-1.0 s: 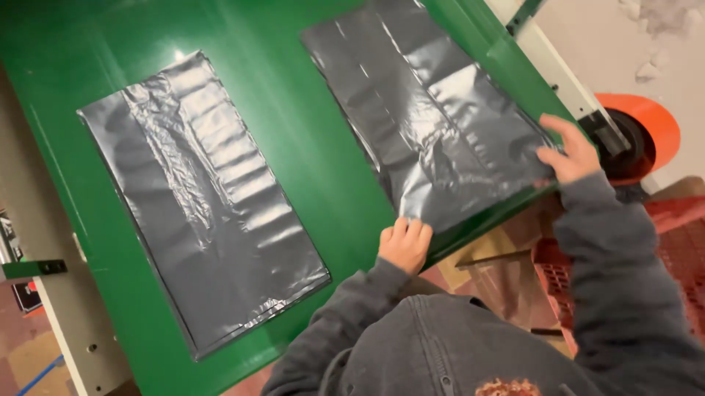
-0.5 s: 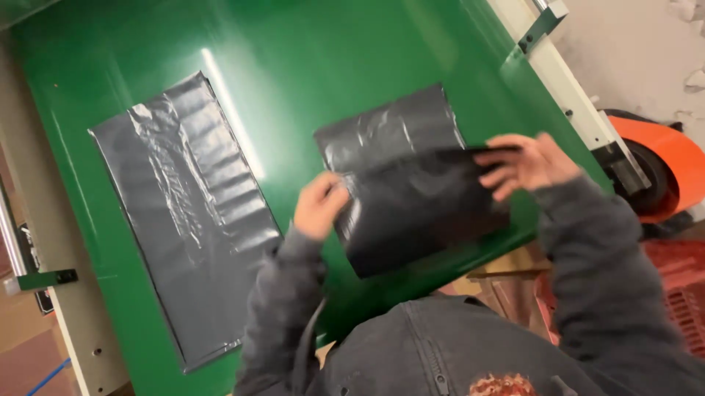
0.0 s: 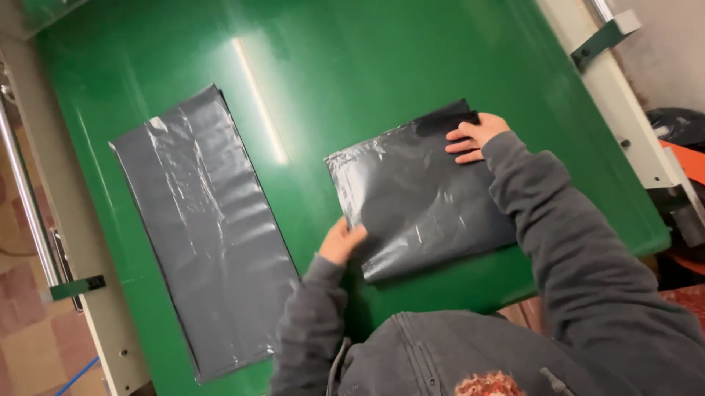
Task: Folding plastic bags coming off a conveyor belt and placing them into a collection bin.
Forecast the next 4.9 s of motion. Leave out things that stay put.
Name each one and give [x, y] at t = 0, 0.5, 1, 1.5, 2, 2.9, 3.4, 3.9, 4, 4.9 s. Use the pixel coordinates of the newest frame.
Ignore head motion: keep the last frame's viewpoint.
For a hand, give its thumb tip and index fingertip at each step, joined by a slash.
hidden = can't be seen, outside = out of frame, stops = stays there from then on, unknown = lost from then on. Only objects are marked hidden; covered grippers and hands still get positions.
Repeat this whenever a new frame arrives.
dark gray plastic bag stack: [424, 196] [418, 192] [426, 225] [430, 216] [438, 211] [471, 211] [508, 239] stops
dark gray plastic bag stack: [205, 231] [205, 231] [205, 231] [205, 231] [205, 231] [205, 231] [214, 269] [222, 295] [220, 301] [283, 249]
left hand: [360, 227]/[363, 218] [403, 251]/[391, 236] [348, 207]/[391, 195] [371, 223]/[357, 206] [416, 266]/[393, 224] [442, 190]/[426, 195] [340, 332]/[298, 302] [321, 341]/[316, 329] [316, 351]/[314, 339] [212, 227]/[206, 226]
right hand: [462, 126]/[458, 120] [450, 126]/[452, 90] [472, 168]/[472, 165] [486, 230]/[484, 207] [462, 193]/[478, 158] [499, 215]/[481, 215] [396, 310]/[387, 286] [346, 345]/[320, 319] [345, 339]/[322, 325] [295, 183]/[294, 172]

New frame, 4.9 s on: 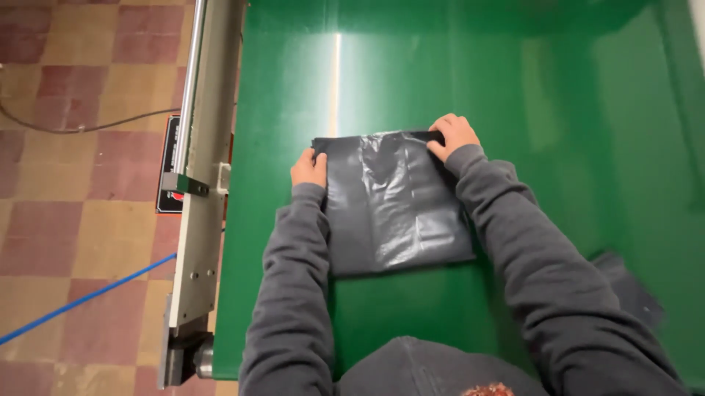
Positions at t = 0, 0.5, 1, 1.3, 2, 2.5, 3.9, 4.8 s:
dark gray plastic bag stack: [630, 288] [630, 288] [630, 288] [630, 288] [630, 288] [630, 288] outside [597, 309]
dark gray plastic bag stack: [393, 201] [394, 195] [391, 237] [400, 249] [444, 235] [672, 320] outside [621, 354]
left hand: [322, 154]/[314, 151] [337, 180]/[371, 183] [331, 252]/[311, 226] [351, 277]/[347, 275] [409, 217]/[392, 211] [578, 265]/[569, 254] outside [590, 328]/[594, 280]
right hand: [429, 143]/[434, 132] [431, 152]/[427, 142] [448, 245]/[442, 236] [407, 282]/[392, 254] [445, 226]/[441, 237] [620, 296]/[648, 283] outside [568, 345]/[575, 334]

